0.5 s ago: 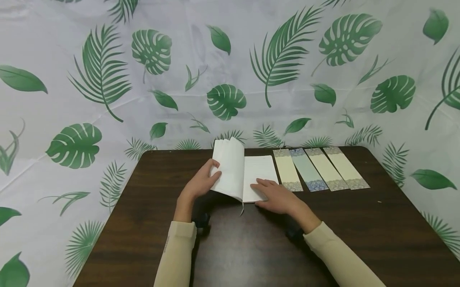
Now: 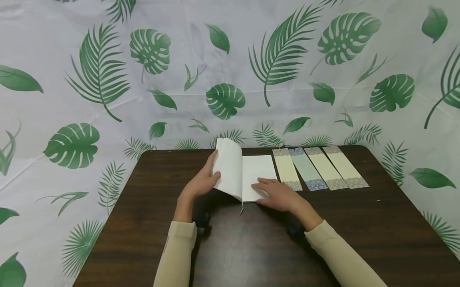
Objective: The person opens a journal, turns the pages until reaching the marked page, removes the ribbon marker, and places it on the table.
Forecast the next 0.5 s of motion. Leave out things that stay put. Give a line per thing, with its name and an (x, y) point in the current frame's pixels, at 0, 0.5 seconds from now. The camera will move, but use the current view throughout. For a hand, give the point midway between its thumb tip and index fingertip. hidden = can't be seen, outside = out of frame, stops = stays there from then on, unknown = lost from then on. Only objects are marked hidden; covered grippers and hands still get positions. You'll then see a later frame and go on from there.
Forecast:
left hand: (222, 160) (248, 164)
right hand: (257, 192) (264, 167)

